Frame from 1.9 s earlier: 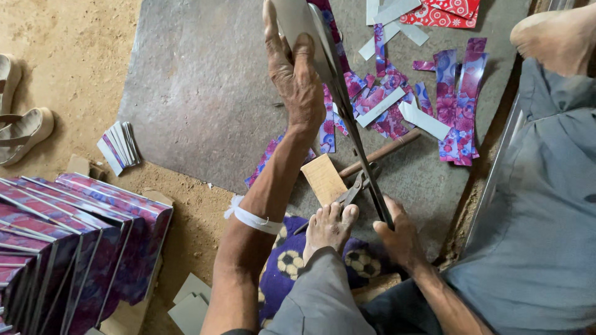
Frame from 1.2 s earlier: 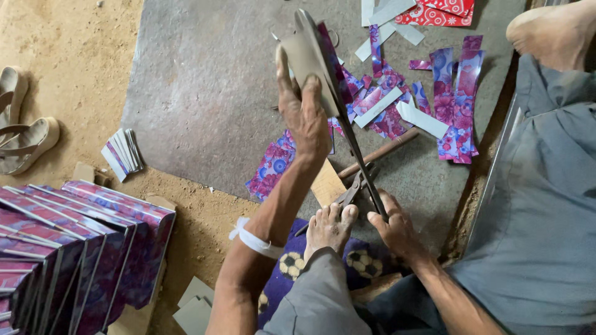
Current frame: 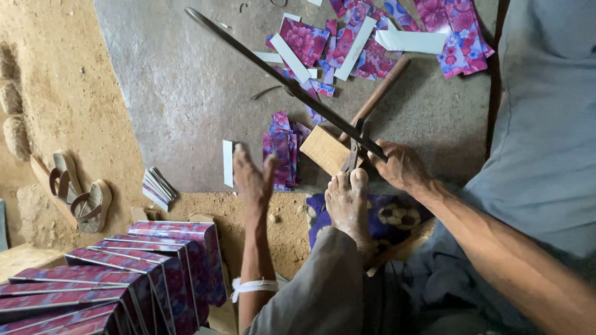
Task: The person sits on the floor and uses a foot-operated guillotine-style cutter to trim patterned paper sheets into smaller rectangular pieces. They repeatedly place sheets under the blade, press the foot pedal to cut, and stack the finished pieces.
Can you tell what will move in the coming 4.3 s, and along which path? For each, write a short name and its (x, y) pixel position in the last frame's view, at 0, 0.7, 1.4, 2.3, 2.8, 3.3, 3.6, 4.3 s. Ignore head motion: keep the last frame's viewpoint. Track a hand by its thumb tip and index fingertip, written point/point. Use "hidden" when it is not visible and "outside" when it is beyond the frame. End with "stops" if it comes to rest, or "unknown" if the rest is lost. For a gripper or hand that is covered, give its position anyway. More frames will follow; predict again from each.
stack of floral strips: (281, 154) (288, 141) (289, 144) (271, 143) (282, 149) (269, 144) (298, 147) (295, 147)
left hand: (273, 154)/(235, 146) (299, 161)/(264, 136) (297, 159)/(262, 145) (282, 162)/(266, 164) (290, 166)/(264, 152) (275, 163)/(267, 163) (303, 165)/(288, 158) (304, 163)/(283, 160)

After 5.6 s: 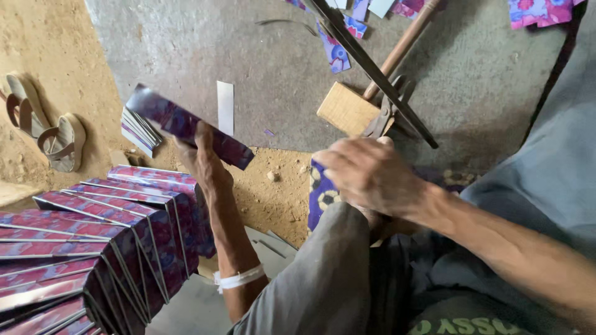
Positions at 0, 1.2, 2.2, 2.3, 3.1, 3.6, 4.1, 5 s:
stack of floral strips: (189, 126) (269, 123) (287, 103) (286, 105) (301, 129) (321, 122) (333, 129) (358, 138)
left hand: (206, 124)/(198, 125) (283, 120)/(275, 109) (296, 117)/(272, 87) (288, 111)/(269, 84) (271, 97)/(269, 76) (284, 83)/(294, 67) (295, 85)/(310, 72) (331, 97)/(347, 96)
right hand: (334, 165)/(331, 158) (277, 118)/(264, 93) (291, 110)/(282, 86) (284, 109)/(284, 90) (314, 164)/(323, 124) (329, 164)/(336, 127) (347, 182)/(346, 126) (376, 188)/(377, 137)

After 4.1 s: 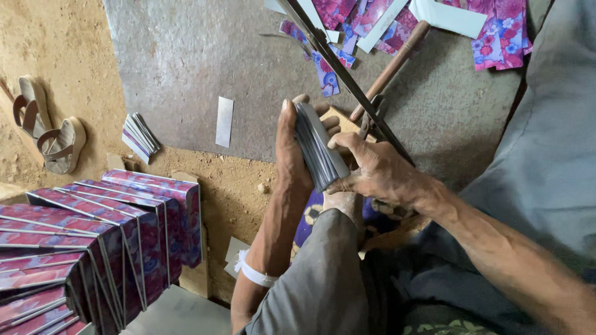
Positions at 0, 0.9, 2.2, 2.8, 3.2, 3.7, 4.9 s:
stack of floral strips: (319, 147) (342, 156) (373, 149) (369, 152) stops
left hand: (288, 105)/(303, 96) (319, 118)/(335, 120) (374, 119)/(365, 97) (368, 126)/(360, 102) (367, 126)/(359, 106) stops
right hand: (330, 195)/(331, 145) (356, 203)/(359, 156) (399, 170)/(391, 140) (396, 175)/(388, 143) (397, 178)/(386, 143) (394, 176)/(384, 141) (394, 167)/(387, 140)

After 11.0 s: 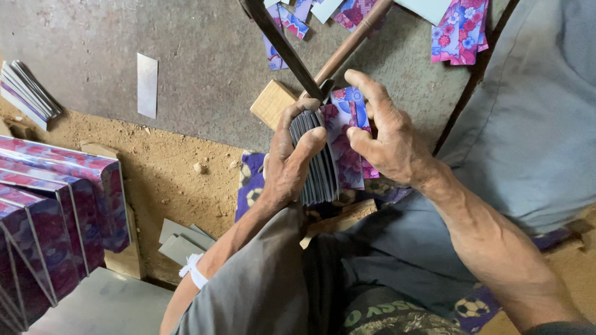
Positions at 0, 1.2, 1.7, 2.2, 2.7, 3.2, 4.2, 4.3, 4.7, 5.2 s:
stack of floral strips: (315, 158) (305, 157) stops
small bunch of floral strips: (352, 135) (375, 111) stops
pink floral strip: hidden hidden (305, 147) (312, 148) (380, 106) (364, 116) stops
left hand: (322, 133)/(315, 106) (303, 127)/(299, 102) (300, 128)/(294, 101) (301, 129)/(294, 102) (305, 128)/(297, 99) (303, 129)/(293, 103) (298, 126)/(295, 100) stops
right hand: (352, 132)/(351, 76) (342, 161)/(344, 134) (326, 176)/(323, 142) (331, 169)/(328, 143) (399, 108)/(402, 101) (329, 181)/(328, 140) (323, 182)/(320, 141) (323, 180)/(320, 140) (323, 177)/(317, 139) (323, 174)/(317, 136)

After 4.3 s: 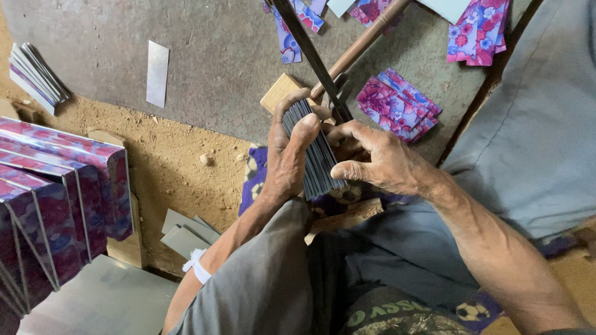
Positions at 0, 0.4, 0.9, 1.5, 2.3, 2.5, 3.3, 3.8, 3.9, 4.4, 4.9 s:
floral strip with blue circles: hidden hidden hidden (333, 129) (400, 108) (389, 109) stops
left hand: (312, 119)/(308, 93) (309, 119)/(307, 92) (308, 120)/(305, 92) (307, 118)/(301, 93) (303, 118)/(294, 95) (311, 120)/(304, 95) stops
right hand: (334, 174)/(332, 135) (334, 171)/(329, 134) (334, 168)/(329, 131) (362, 143)/(367, 136) (417, 114)/(414, 108) (408, 111)/(413, 101) (331, 180)/(331, 142) (332, 175)/(330, 135) (332, 175)/(329, 134) (332, 169)/(328, 134) (342, 162)/(338, 132)

